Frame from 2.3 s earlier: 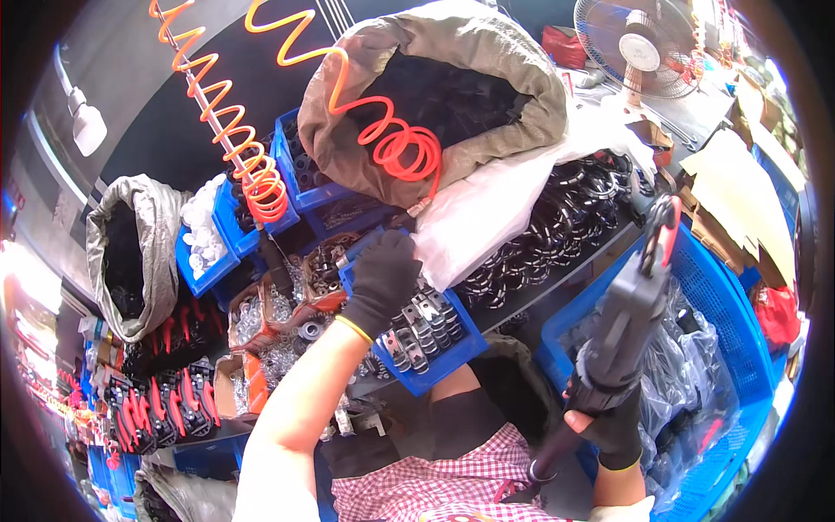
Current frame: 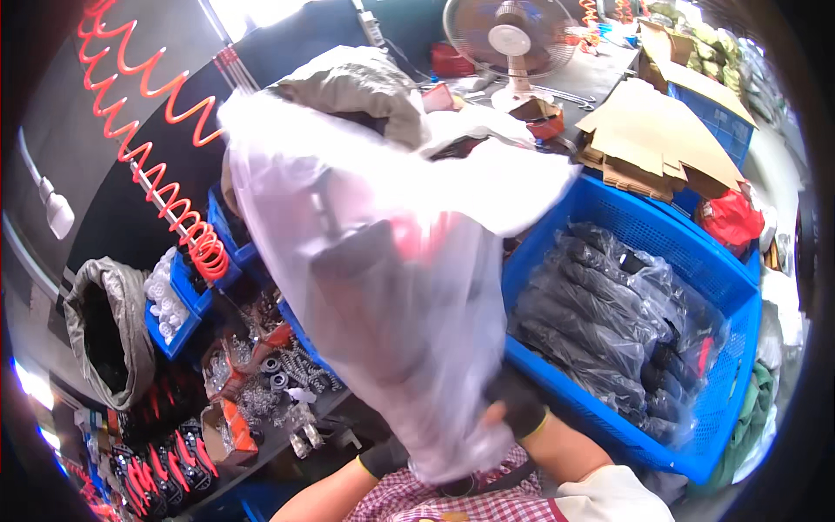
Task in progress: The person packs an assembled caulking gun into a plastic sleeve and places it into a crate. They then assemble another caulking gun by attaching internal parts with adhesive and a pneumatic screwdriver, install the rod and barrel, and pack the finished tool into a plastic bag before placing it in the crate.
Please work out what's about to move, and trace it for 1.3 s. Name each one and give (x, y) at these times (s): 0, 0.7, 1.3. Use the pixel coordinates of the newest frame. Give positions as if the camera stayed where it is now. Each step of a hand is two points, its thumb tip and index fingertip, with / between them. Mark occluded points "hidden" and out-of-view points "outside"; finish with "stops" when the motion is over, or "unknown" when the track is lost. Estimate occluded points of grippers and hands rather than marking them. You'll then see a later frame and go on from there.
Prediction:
black caulking gun with red trigger: (398, 320) (606, 324) (631, 315)
clear plastic sleeve: (378, 274) (594, 324) (628, 311)
left hand: (431, 426)/(446, 407) (611, 384)/(627, 358) (600, 424)/(591, 411)
right hand: (470, 421)/(445, 384) (649, 324)/(651, 308) (679, 329)/(682, 307)

